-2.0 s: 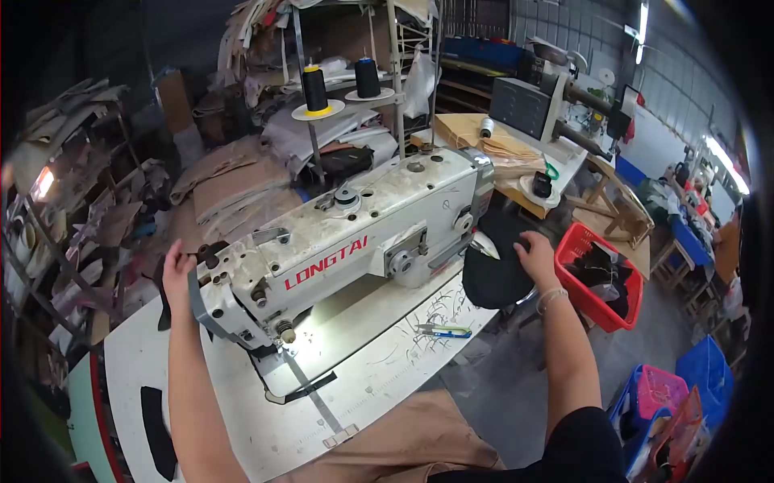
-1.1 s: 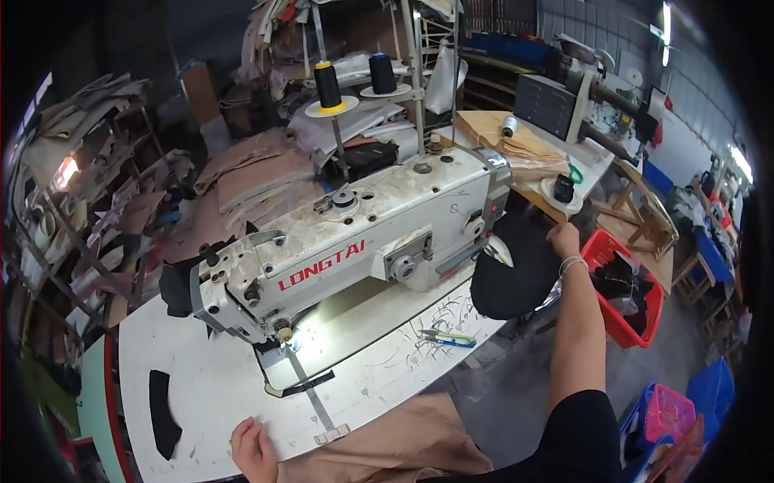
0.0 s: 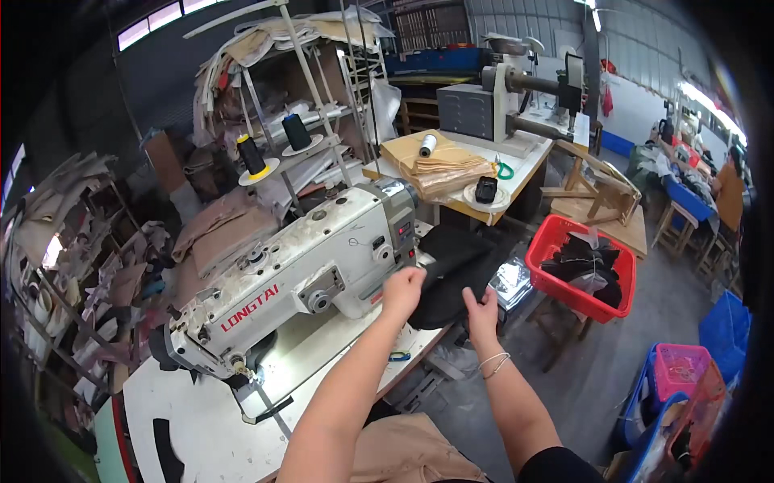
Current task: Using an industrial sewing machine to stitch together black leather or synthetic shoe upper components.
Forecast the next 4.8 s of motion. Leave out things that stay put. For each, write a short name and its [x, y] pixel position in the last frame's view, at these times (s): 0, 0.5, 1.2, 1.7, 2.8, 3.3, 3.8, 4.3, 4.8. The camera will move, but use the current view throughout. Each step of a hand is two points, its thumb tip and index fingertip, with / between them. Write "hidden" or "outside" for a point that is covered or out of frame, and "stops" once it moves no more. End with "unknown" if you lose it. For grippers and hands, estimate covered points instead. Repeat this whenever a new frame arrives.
large black shoe upper panel: [450, 280] [385, 380] [322, 425] [344, 423] [340, 432] [343, 419] [345, 409] stops
small curved black leather piece: [166, 450] [166, 450] [166, 450] [166, 450] [169, 441] [147, 447] [251, 414] stops
left hand: [423, 270]/[421, 274] [360, 438]/[369, 434] outside [252, 421]/[246, 410] [171, 424]/[160, 420] [161, 423]/[155, 405] [259, 390]/[256, 386] stops
right hand: [465, 290]/[482, 285] [403, 353]/[399, 337] [331, 480]/[314, 470] [293, 406]/[288, 389] [289, 398]/[291, 392] [288, 382]/[292, 377] [280, 375]/[293, 363] [280, 373]/[294, 359] [277, 375]/[296, 357]

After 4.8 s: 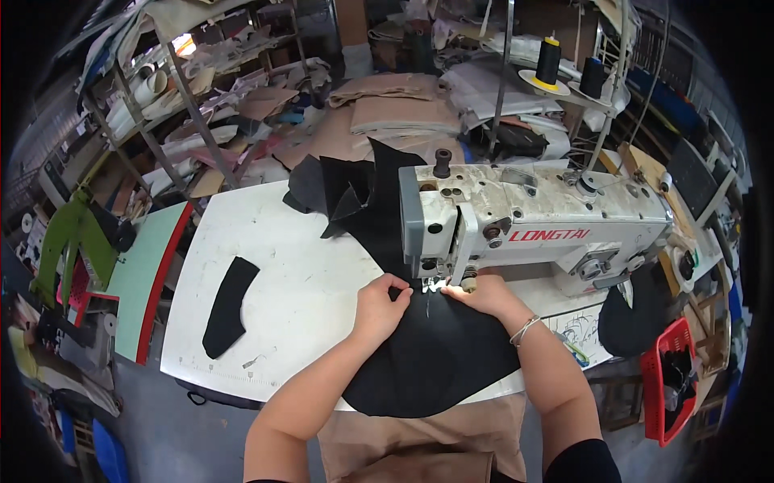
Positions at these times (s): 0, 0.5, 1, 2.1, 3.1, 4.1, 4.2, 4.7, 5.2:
large black shoe upper panel: [455, 355] [455, 353] [461, 352] [470, 339] [463, 328] [468, 326] stops
small curved black leather piece: [408, 328] [407, 327] [416, 323] [422, 331] [410, 312] stops
left hand: [408, 291]/[402, 286] [409, 289]/[403, 284] [415, 291]/[411, 279] [431, 294]/[424, 264] [413, 349]/[421, 331] unknown
right hand: [440, 294]/[464, 285] [440, 290]/[466, 270] [458, 296]/[477, 279] [567, 325]/[589, 300] [455, 385]/[442, 371] [481, 375]/[476, 369] [483, 373]/[479, 367] [478, 371]/[469, 361] [464, 378]/[447, 358]

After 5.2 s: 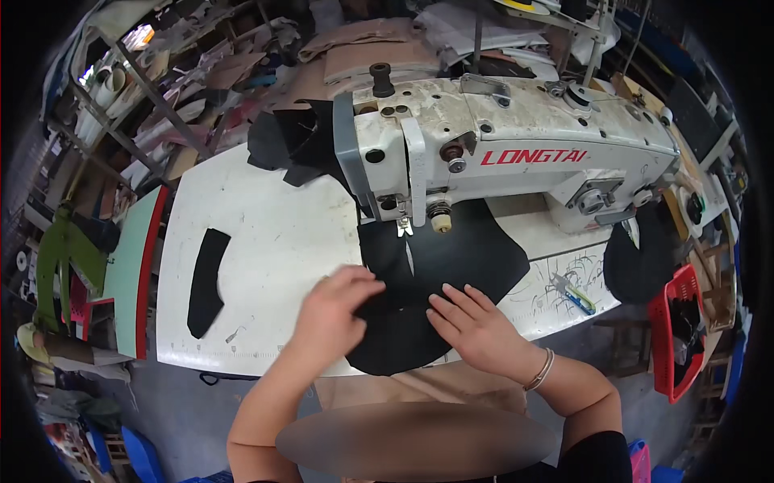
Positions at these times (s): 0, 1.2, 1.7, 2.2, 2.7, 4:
small curved black leather piece: [385, 263] [383, 250] [385, 246] [385, 243] [385, 241] [383, 260]
green and blue thread snips: [576, 296] [576, 296] [573, 296] [414, 343] [417, 318] [581, 281]
left hand: [362, 314]/[379, 280] [374, 296]/[398, 274] [392, 303]/[397, 285] [396, 294]/[396, 290] [399, 295]/[398, 291] [429, 322]/[444, 290]
right hand: [456, 332]/[435, 311] [449, 344]/[428, 325] [582, 309]/[585, 288] [426, 324]/[399, 344] [429, 296]/[407, 313] [473, 326]/[452, 306]

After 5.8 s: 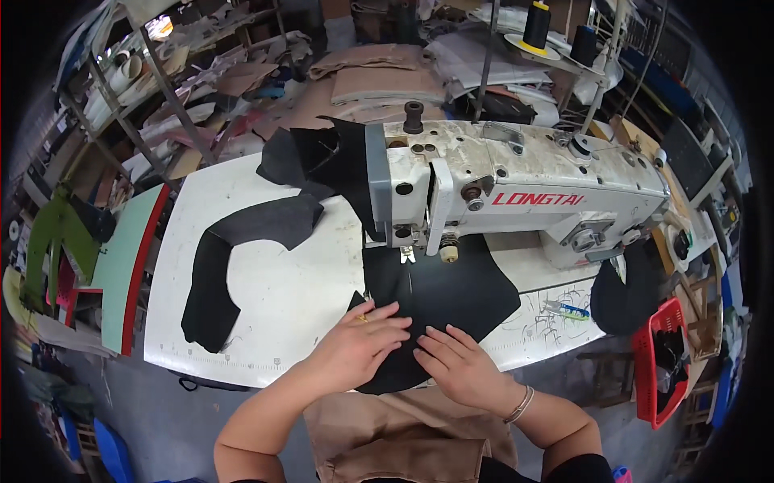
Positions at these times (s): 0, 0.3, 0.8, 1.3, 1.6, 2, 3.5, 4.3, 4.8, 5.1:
large black shoe upper panel: [453, 299] [452, 302] [452, 291] [449, 277] [435, 284] [437, 281] [442, 271] [447, 273] stops
small curved black leather piece: [387, 283] [385, 286] [385, 274] [381, 258] [378, 257] [379, 256] [379, 260] [379, 259] [378, 251] [380, 248]
left hand: [394, 346]/[405, 336] [396, 355]/[409, 344] [396, 332]/[404, 322] [390, 308]/[399, 298] [386, 289]/[388, 276] [381, 293]/[387, 279] [382, 305]/[389, 283] [376, 309]/[389, 268] [378, 293]/[396, 281] [393, 285]/[399, 274]
right hand: [435, 372]/[421, 351] [438, 371]/[420, 355] [434, 350]/[421, 336] [423, 334]/[415, 319] [413, 343]/[409, 322] [403, 341]/[402, 315] [398, 300]/[399, 294] [395, 315]/[391, 301] [389, 337]/[382, 328] [406, 337]/[402, 327]

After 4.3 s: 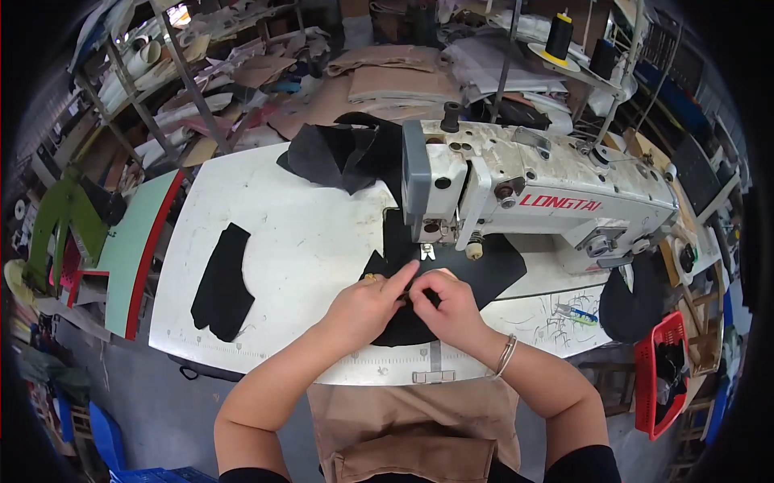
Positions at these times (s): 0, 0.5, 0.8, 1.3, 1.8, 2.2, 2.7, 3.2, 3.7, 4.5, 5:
large black shoe upper panel: [466, 270] [460, 277] [464, 277] [453, 283] [451, 279] [449, 278] [449, 275] [439, 271] [422, 276] [419, 277] [435, 274]
small curved black leather piece: [400, 254] [399, 246] [402, 244] [401, 254] [398, 245] [398, 244] [398, 241] [390, 224] [389, 215] [391, 213] [389, 226]
left hand: [395, 303]/[411, 263] [397, 287]/[416, 276] [412, 280]/[419, 270] [414, 305]/[421, 298] [408, 293]/[421, 288] [400, 291]/[415, 285] [406, 287]/[419, 280] [400, 269]/[413, 263] [401, 264]/[411, 258] [403, 263]/[414, 254] [379, 226]/[365, 193]
right hand: [413, 310]/[411, 295] [405, 331]/[399, 322] [422, 332]/[419, 322] [451, 353]/[437, 332] [446, 336]/[436, 318] [439, 347]/[423, 328] [439, 336]/[427, 318] [439, 314]/[432, 299] [441, 303]/[431, 290] [440, 299]/[432, 287] [475, 222]/[483, 206]

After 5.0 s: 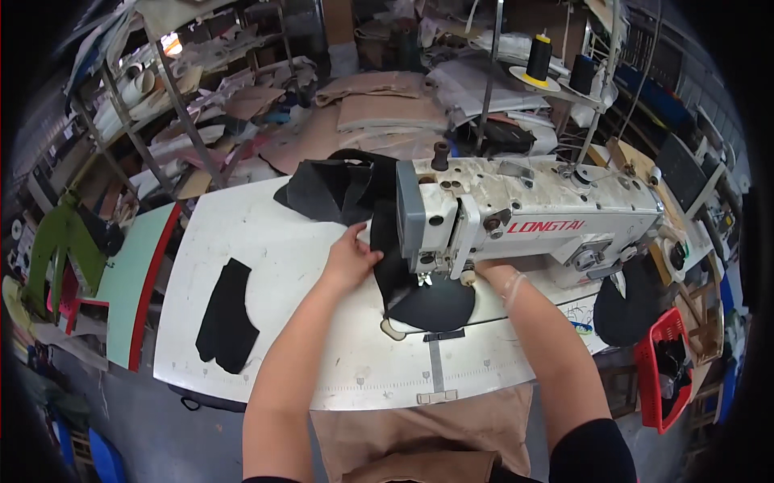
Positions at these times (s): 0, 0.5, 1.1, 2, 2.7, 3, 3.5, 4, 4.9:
large black shoe upper panel: [433, 299] [400, 292] [383, 275] [384, 277] [383, 278] [382, 279] [381, 275] [378, 261] [369, 249]
left hand: [378, 256]/[363, 225] [384, 332]/[355, 289] [405, 317]/[415, 302] [413, 331]/[422, 319] [417, 329]/[422, 321] [415, 332]/[420, 323] [408, 333]/[421, 321] [400, 317]/[416, 303] [396, 296]/[414, 290]
right hand: [469, 247]/[476, 231] [469, 261]/[471, 243] [449, 304]/[441, 291] [450, 330]/[439, 320] [451, 329]/[443, 322] [450, 330]/[443, 323] [449, 328]/[442, 321] [449, 316]/[437, 307] [493, 314]/[480, 296]

